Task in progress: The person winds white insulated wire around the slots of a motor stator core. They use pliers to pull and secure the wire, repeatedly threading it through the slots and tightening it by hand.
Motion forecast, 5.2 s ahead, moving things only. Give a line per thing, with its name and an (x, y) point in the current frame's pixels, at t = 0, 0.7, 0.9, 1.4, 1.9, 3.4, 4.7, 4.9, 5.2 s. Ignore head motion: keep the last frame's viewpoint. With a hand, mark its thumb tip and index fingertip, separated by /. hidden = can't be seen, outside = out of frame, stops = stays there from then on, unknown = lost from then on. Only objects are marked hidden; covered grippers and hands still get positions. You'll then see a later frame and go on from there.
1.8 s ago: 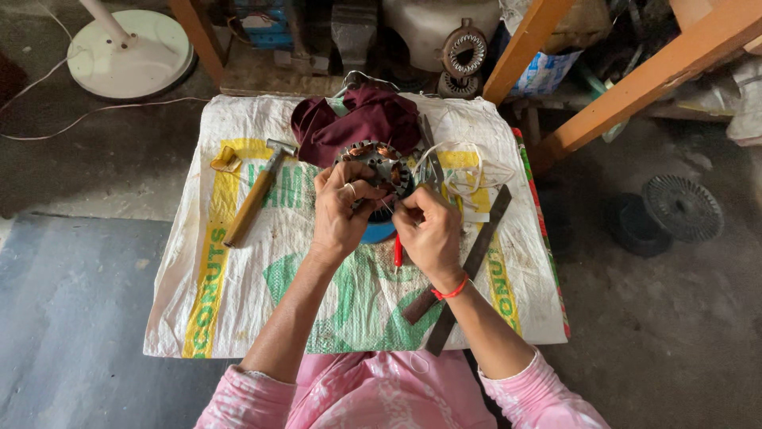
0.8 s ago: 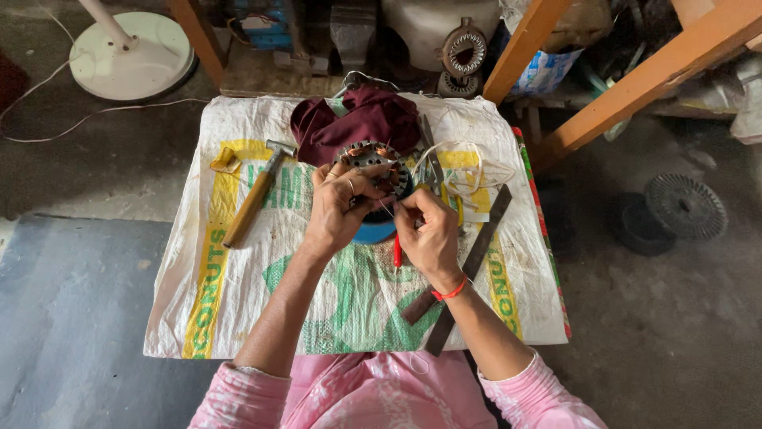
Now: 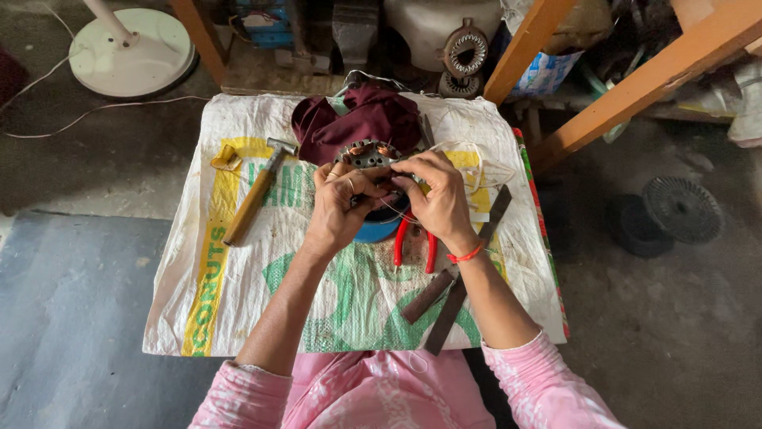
thin white wire: (402, 214) (417, 228) (432, 166) (416, 200) (401, 200) (398, 215) hidden hidden (416, 217)
right hand: (399, 178)/(395, 165) (402, 136)/(412, 145) (509, 112)/(512, 123) (446, 174)/(450, 181) (413, 194)/(418, 203) (424, 233)/(401, 214) unknown

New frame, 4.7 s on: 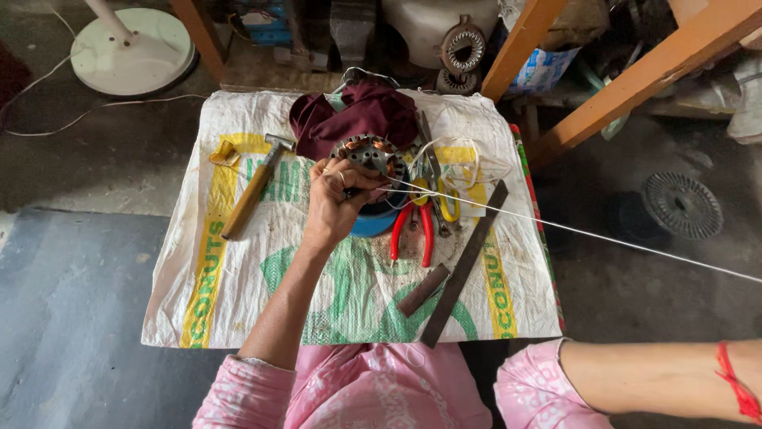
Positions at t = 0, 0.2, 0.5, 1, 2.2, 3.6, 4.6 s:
thin white wire: hidden hidden (415, 212) (404, 202) (403, 203) (401, 181) (414, 192)

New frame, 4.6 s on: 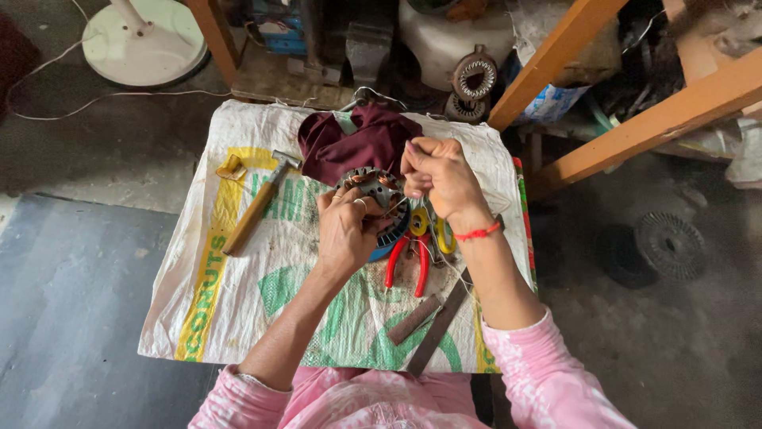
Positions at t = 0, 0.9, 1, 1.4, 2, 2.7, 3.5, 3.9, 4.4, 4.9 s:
thin white wire: (423, 226) (434, 245) (434, 251) (436, 251) (444, 258) (439, 253) (447, 256) (413, 243) (423, 256) (456, 270)
right hand: (408, 148)/(411, 174) (393, 207)/(403, 209) (394, 220)/(406, 214) (398, 207)/(411, 203) (404, 220)/(420, 220) (398, 207)/(413, 208) (392, 199)/(408, 198) (392, 235)/(405, 243) (440, 202)/(450, 179) (399, 217)/(420, 196)

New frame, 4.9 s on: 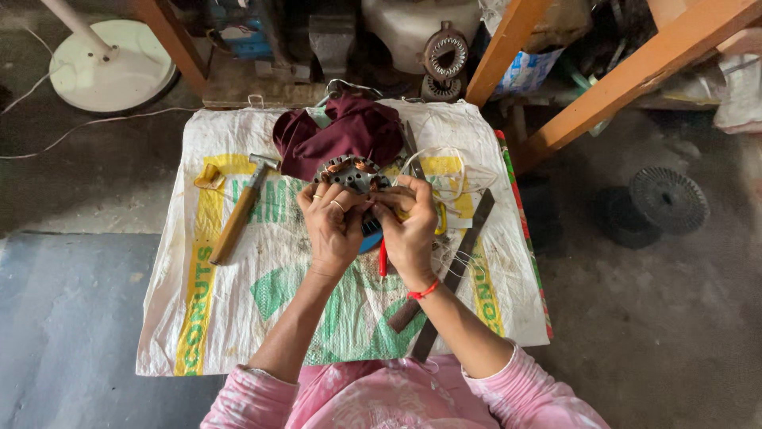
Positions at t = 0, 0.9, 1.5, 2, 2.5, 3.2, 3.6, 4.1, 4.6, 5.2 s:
thin white wire: (438, 250) (419, 240) (409, 232) (424, 241) (418, 239) (433, 248) (434, 245) (433, 244) (401, 236) (406, 243)
right hand: (377, 206)/(395, 181) (422, 229)/(420, 222) (421, 237)/(403, 235) (421, 225)/(414, 220) (423, 220)/(422, 219) (441, 207)/(432, 194) (436, 210)/(435, 200) (446, 201)/(451, 199) (401, 244)/(406, 241) (408, 226)/(407, 225)

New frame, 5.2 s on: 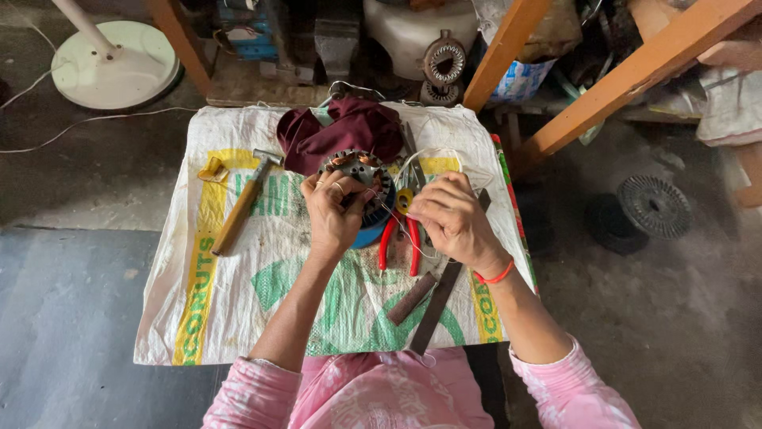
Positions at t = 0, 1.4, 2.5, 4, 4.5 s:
thin white wire: (411, 232) (387, 212) (398, 219) (411, 227) (408, 224)
right hand: (413, 216)/(411, 214) (387, 216)/(387, 209) (397, 240)/(372, 222) (416, 216)/(419, 215) (409, 216)/(408, 212)

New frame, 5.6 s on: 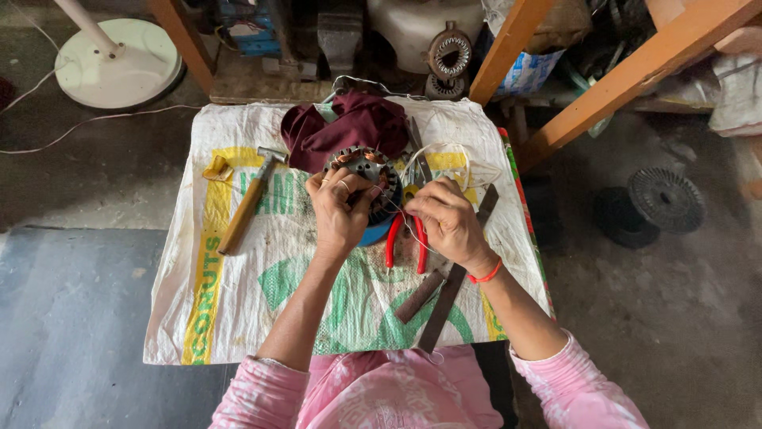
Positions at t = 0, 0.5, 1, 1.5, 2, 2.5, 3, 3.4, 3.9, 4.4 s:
thin white wire: (407, 220) (405, 219) (399, 211) (399, 208) (401, 209) (413, 217) (411, 221) (407, 219) (407, 217) (413, 214)
right hand: (419, 210)/(411, 208) (417, 207)/(407, 203) (398, 207)/(399, 204) (400, 202)/(403, 200) (403, 203)/(407, 202) (419, 204)/(428, 212) (414, 216)/(422, 220) (407, 211)/(411, 217) (408, 209)/(413, 214) (415, 213)/(421, 219)

